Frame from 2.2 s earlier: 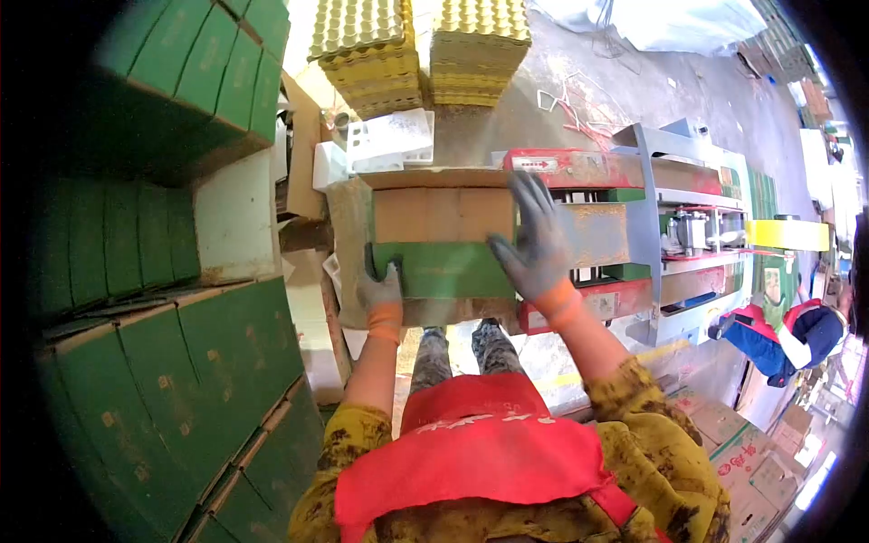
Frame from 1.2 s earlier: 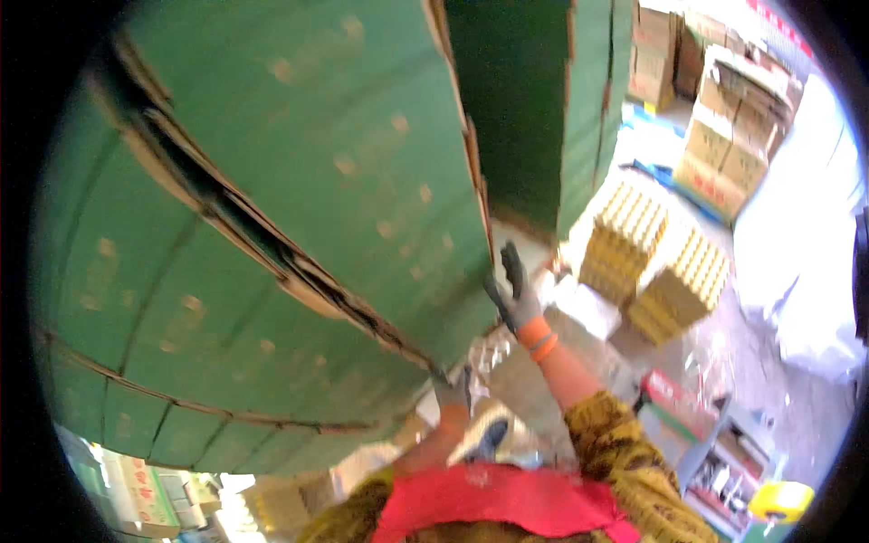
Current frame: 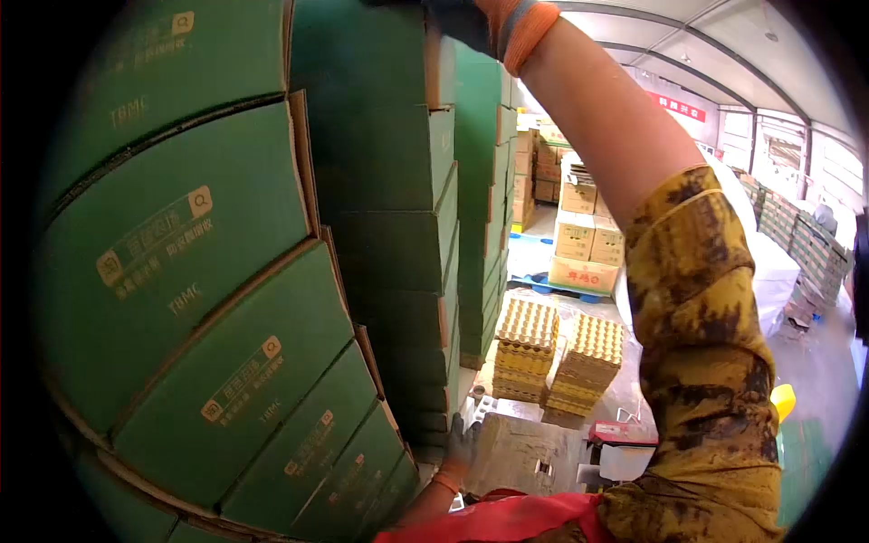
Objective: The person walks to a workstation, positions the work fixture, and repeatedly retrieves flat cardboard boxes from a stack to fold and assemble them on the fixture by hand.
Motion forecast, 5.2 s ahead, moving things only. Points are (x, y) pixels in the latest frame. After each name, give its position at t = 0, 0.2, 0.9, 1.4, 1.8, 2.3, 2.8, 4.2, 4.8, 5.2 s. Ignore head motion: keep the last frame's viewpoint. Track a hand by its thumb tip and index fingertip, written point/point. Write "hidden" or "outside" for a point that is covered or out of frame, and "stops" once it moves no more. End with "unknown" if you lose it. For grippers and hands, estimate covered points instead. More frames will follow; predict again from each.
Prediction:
green cardboard box: (380, 48) (522, 63) (556, 437) (567, 431) (599, 439) (620, 456) hidden hidden hidden hidden
green cardboard box: (380, 160) (380, 160) (380, 160) (380, 160) (396, 160) (416, 159) (580, 348) (589, 407) hidden hidden
green cardboard box: (387, 248) (387, 248) (387, 248) (387, 248) (387, 248) (387, 248) (387, 248) (427, 244) (558, 414) (568, 430)
left hand: (475, 425)/(461, 414) (477, 425)/(463, 413) (509, 466)/(505, 450) (520, 461)/(504, 446) (541, 457)/(530, 444) (477, 412)/(458, 398) (493, 428)/(480, 417) (475, 419)/(457, 406) (498, 459)/(482, 439) (509, 466)/(496, 455)
right hand: outside outside (572, 480)/(577, 459) (555, 445)/(565, 424) (576, 413)/(585, 388) (458, 99)/(460, 64) (617, 396)/(619, 383) (439, 199)/(445, 154) (581, 458)/(588, 439) (565, 425)/(576, 406)

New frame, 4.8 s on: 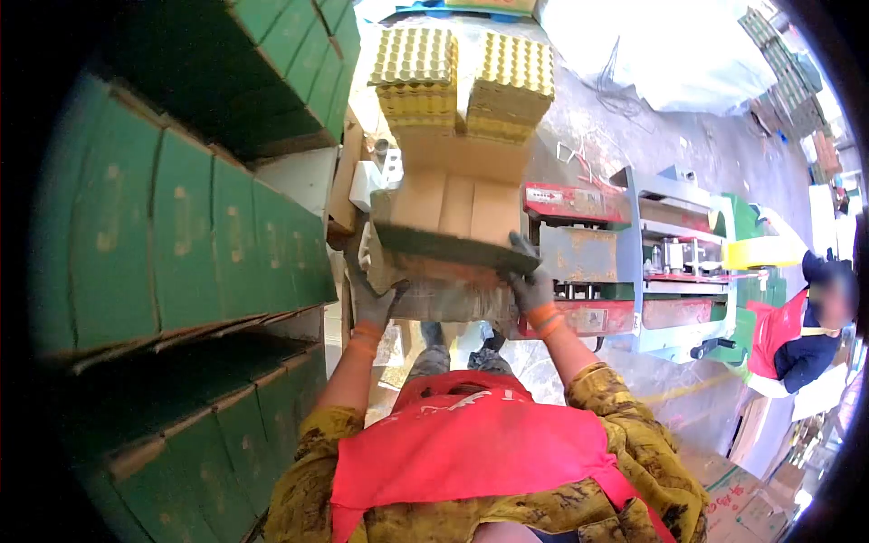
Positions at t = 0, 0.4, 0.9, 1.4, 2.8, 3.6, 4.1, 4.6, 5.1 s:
green cardboard box: (451, 217) (475, 239) (374, 453) (374, 453) hidden hidden hidden hidden hidden
green cardboard box: (109, 224) (109, 224) (109, 224) (407, 55) hidden hidden hidden hidden hidden
green cardboard box: (183, 238) (183, 238) (183, 238) hidden (88, 217) (459, 255) (534, 247) hidden hidden
green cardboard box: (234, 244) (234, 244) (234, 244) (234, 244) (234, 244) (234, 244) (234, 244) (242, 196) (470, 246)
left hand: (393, 282)/(364, 256) (418, 272)/(397, 259) (381, 266)/(363, 247) (340, 278)/(296, 254) (306, 281)/(300, 258) (423, 268)/(399, 253) (444, 275)/(417, 254) (357, 295)/(317, 274) (421, 264)/(397, 250)
right hand: (508, 273)/(514, 241) (474, 218)/(488, 184) (139, 265)/(119, 66) (542, 143)/(514, 107) unknown

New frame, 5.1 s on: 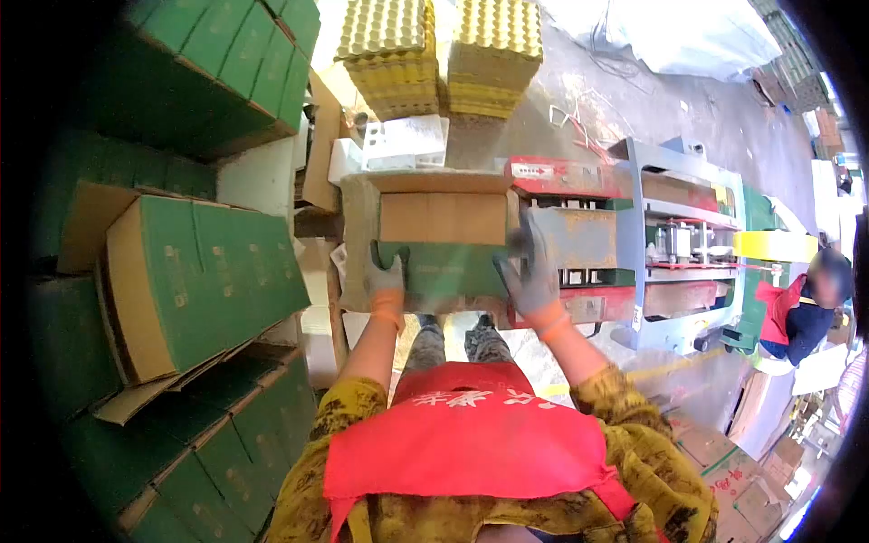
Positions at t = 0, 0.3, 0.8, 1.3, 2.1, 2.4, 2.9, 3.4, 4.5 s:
green cardboard box: (443, 242) (460, 234) (541, 293) (541, 293) hidden hidden hidden hidden hidden
green cardboard box: (149, 292) (149, 292) (100, 346) (412, 240) (496, 251) (492, 309) (492, 309) hidden hidden
green cardboard box: (221, 276) (221, 276) (221, 276) (221, 276) (221, 276) (171, 286) (454, 234) (481, 237) hidden
green cardboard box: (261, 267) (261, 267) (261, 267) (261, 267) (261, 267) (261, 267) (261, 267) (261, 267) (440, 242)
left hand: (395, 257)/(369, 244) (421, 259)/(398, 246) (322, 299)/(306, 285) (376, 294)/(336, 264) (430, 270)/(410, 251) (325, 301)/(305, 290) (396, 274)/(364, 243) (429, 261)/(408, 248) (403, 263)/(373, 246)
right hand: (496, 258)/(513, 215) (466, 258)/(470, 221) (168, 413)/(126, 377) (484, 291)/(473, 268) (409, 265)/(405, 202) (220, 369)/(195, 343) (504, 289)/(505, 258) (476, 268)/(482, 230) (493, 253)/(506, 207)

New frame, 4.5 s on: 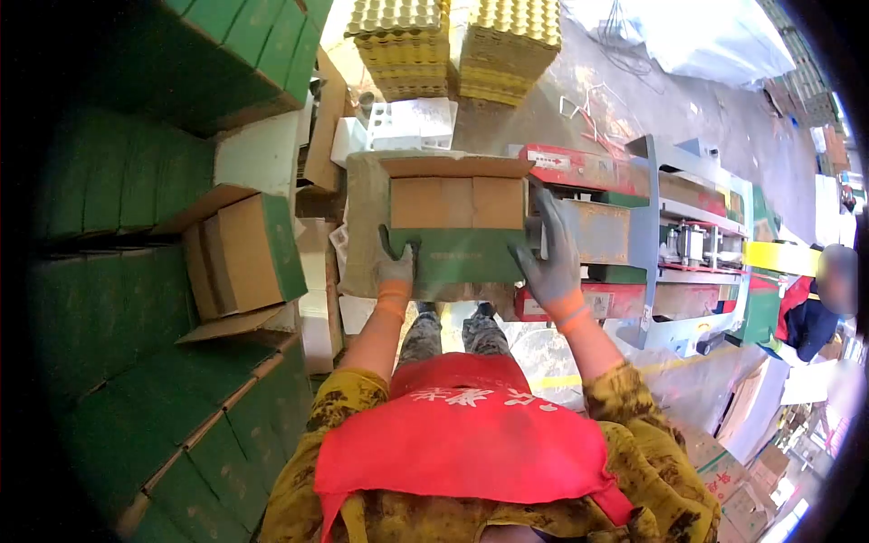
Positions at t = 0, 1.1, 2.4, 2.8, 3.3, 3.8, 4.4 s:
green cardboard box: (458, 228) (514, 256) hidden hidden hidden hidden hidden
green cardboard box: (242, 258) (278, 236) (556, 235) hidden hidden hidden hidden
stack of green cardboard boxes: hidden hidden (226, 500) (226, 500) (168, 444) (110, 401) (115, 250)
left hand: (409, 247)/(378, 228) (332, 329)/(325, 314) (444, 288)/(432, 266) (332, 431)/(313, 430) (326, 429)/(308, 427) (250, 459)/(238, 431) (242, 391)/(231, 364)
right hand: (512, 243)/(530, 195) (337, 262)/(320, 243) (454, 276)/(444, 237) (290, 396)/(256, 358) (205, 395)/(175, 368) (193, 387)/(176, 347) (190, 286)/(185, 240)

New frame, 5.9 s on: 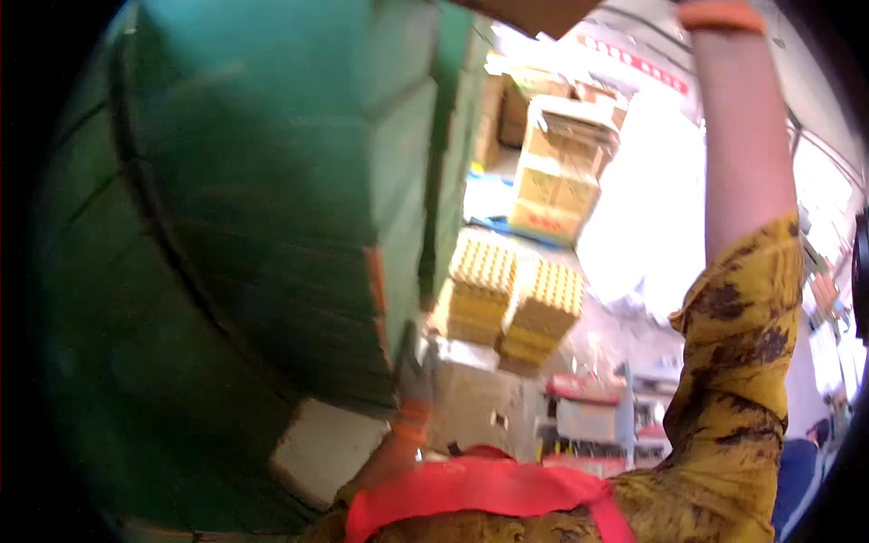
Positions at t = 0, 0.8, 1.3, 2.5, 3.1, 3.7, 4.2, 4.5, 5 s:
green cardboard box: hidden (511, 407) (513, 403) (529, 409) (542, 411) hidden hidden hidden hidden
green cardboard box: (312, 61) (312, 61) (312, 61) hidden hidden (298, 20) (562, 267) (526, 376) (536, 381)

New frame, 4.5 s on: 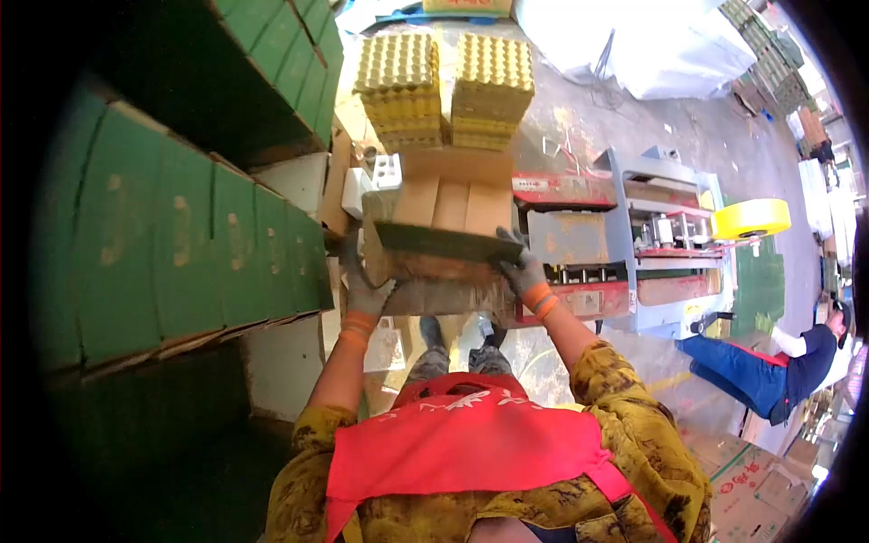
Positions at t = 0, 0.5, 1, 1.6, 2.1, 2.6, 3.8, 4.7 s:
green cardboard box: (448, 217) (469, 218) (455, 447) (455, 447) hidden hidden hidden hidden
green cardboard box: (115, 231) (115, 231) (115, 231) outside (454, 245) (503, 243) hidden hidden
green cardboard box: (183, 238) (183, 238) (183, 238) (183, 238) (183, 238) hidden (437, 146) (540, 246)
left hand: (377, 262)/(365, 247) (416, 253)/(396, 242) (397, 264)/(383, 248) (304, 264)/(271, 243) (409, 272)/(382, 253) (463, 265)/(445, 252) (356, 278)/(337, 253) (456, 269)/(447, 255)
right hand: (502, 266)/(499, 237) (456, 223)/(461, 191) (284, 124)/(295, 25) unknown

